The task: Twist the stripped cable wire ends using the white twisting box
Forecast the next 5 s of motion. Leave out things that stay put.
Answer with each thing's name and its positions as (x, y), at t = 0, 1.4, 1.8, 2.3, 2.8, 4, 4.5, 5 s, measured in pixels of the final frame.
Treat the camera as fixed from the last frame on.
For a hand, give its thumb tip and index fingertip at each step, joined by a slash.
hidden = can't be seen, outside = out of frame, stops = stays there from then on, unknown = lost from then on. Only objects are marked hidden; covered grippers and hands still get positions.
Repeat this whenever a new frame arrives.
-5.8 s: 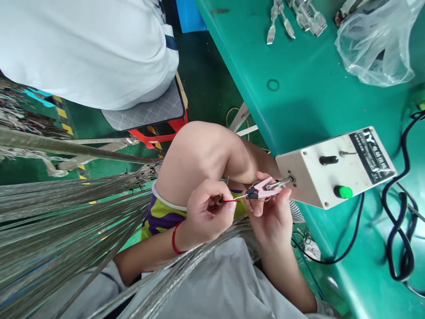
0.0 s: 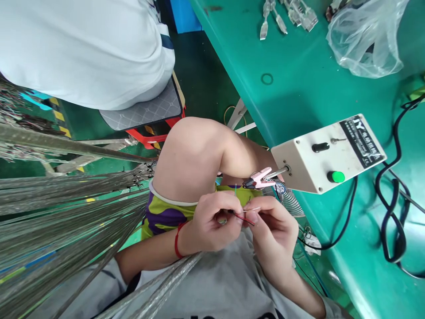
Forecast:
cable with stripped colored wire ends: (238, 215) (230, 205) (221, 198) (224, 194) (227, 196) (227, 191) stops
left hand: (246, 216)/(241, 220) (236, 204)/(233, 209) (233, 198)/(231, 198) (233, 194)/(232, 194) (234, 190)/(233, 196) (240, 194)/(232, 194) stops
right hand: (244, 210)/(245, 216) (258, 188)/(249, 198) (274, 182)/(252, 163) (279, 174)/(260, 168) (282, 171)/(259, 170) (282, 172)/(255, 171) (281, 171)/(255, 171) (270, 191)/(243, 199)

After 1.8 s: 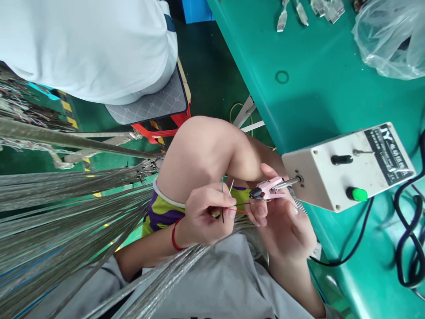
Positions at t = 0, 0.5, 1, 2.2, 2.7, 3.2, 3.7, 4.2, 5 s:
cable with stripped colored wire ends: (226, 207) (229, 204) (232, 205) (232, 201) (233, 202) (233, 200) (231, 200) (221, 205) (228, 205)
left hand: (238, 208)/(236, 209) (239, 203)/(238, 205) (239, 199)/(239, 206) (246, 205)/(238, 205) (248, 207)/(239, 205) (247, 205)/(239, 204) (241, 203)/(236, 204) (232, 206)/(228, 208) (243, 208)/(236, 209)
right hand: (286, 196)/(260, 170) (292, 187)/(270, 179) (295, 184)/(268, 180) (295, 185)/(264, 179) (294, 185)/(264, 180) (279, 203)/(248, 207) (367, 208)/(365, 189) (334, 231)/(319, 237) (293, 183)/(265, 181)

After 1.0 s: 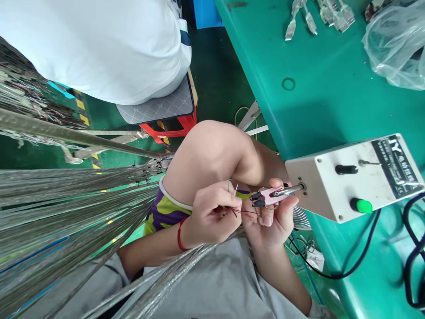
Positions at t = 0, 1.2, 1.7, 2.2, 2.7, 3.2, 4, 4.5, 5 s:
cable with stripped colored wire ends: (233, 209) (234, 205) (235, 205) (234, 204) (233, 203) (223, 208) (230, 209) (234, 205) (234, 205)
left hand: (241, 203)/(240, 211) (247, 210)/(239, 209) (249, 212)/(240, 210) (248, 210)/(241, 208) (243, 207)/(238, 208) (234, 210)/(230, 212) (244, 213)/(237, 213) (248, 209)/(241, 209) (245, 209)/(241, 209)
right hand: (298, 192)/(271, 186) (298, 193)/(266, 185) (296, 192)/(266, 186) (280, 210)/(249, 212) (373, 221)/(371, 201) (337, 243)/(321, 248) (296, 191)/(267, 187) (293, 189)/(267, 186) (352, 256)/(340, 224)

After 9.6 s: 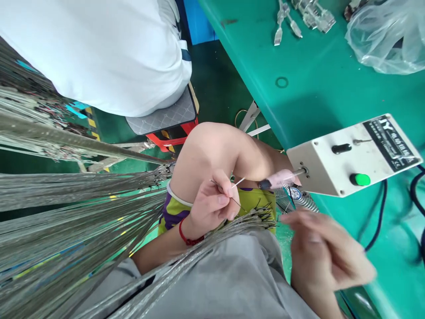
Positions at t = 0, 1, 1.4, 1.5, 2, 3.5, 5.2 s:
cable with stripped colored wire ends: (228, 191) (258, 223) (257, 220) (257, 220) (255, 213) (239, 185) (233, 192)
left hand: (228, 197)/(224, 199) (261, 244)/(267, 244) (260, 245)/(262, 242) (260, 245)/(262, 242) (261, 238)/(258, 233) (255, 188)/(249, 189) (244, 194)/(240, 191)
right hand: (284, 231)/(283, 223) (255, 218)/(253, 235) (257, 212)/(253, 223) (259, 209)/(254, 218) (259, 200)/(255, 209) (296, 169)/(271, 168) unknown

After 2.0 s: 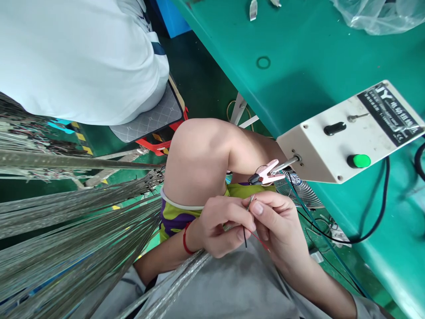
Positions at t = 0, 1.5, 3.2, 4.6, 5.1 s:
cable with stripped colored wire ends: (246, 214) (227, 185) (223, 192) (231, 189) (230, 190)
left hand: (256, 240)/(252, 235) (244, 186)/(238, 188) (235, 193)/(230, 191) (249, 192)/(241, 190) (248, 193)/(240, 192)
right hand: (248, 200)/(246, 210) (286, 160)/(259, 162) unknown

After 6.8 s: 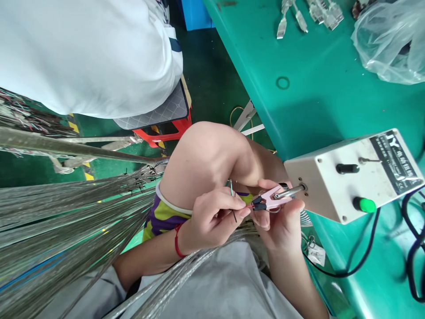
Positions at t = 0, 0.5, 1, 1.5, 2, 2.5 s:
cable with stripped colored wire ends: (234, 206) (231, 207) (219, 229) (242, 255) (246, 267) (238, 262)
left hand: (251, 212)/(245, 212) (248, 211)/(242, 212) (238, 232)/(232, 234) (252, 264)/(254, 268) (251, 271)/(263, 285) (238, 274)/(247, 272)

